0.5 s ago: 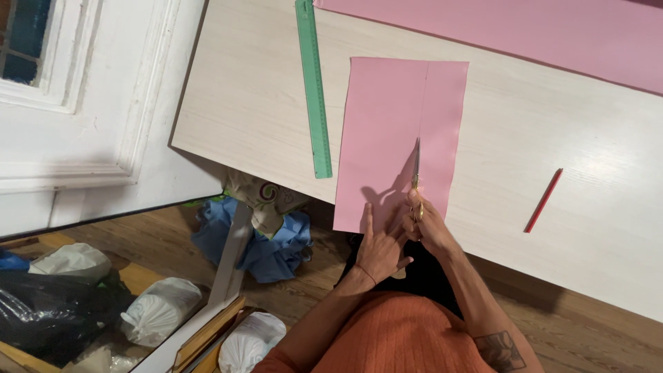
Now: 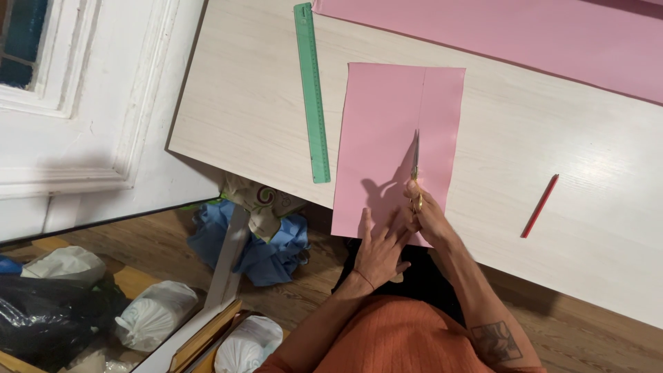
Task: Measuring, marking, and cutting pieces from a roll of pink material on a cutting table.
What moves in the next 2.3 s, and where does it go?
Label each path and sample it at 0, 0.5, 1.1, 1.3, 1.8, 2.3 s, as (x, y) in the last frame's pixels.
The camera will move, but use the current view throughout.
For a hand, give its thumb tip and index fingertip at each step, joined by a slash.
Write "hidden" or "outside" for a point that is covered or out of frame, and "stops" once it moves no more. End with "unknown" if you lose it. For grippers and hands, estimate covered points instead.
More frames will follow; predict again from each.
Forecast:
gold-handled scissors: (414, 174) (414, 156) (412, 139) (412, 133) (414, 115) (415, 96)
right hand: (414, 181)/(399, 195) (412, 162)/(400, 179) (410, 143)/(399, 160) (411, 139)/(405, 158) (412, 120)/(408, 142) (412, 100)/(410, 124)

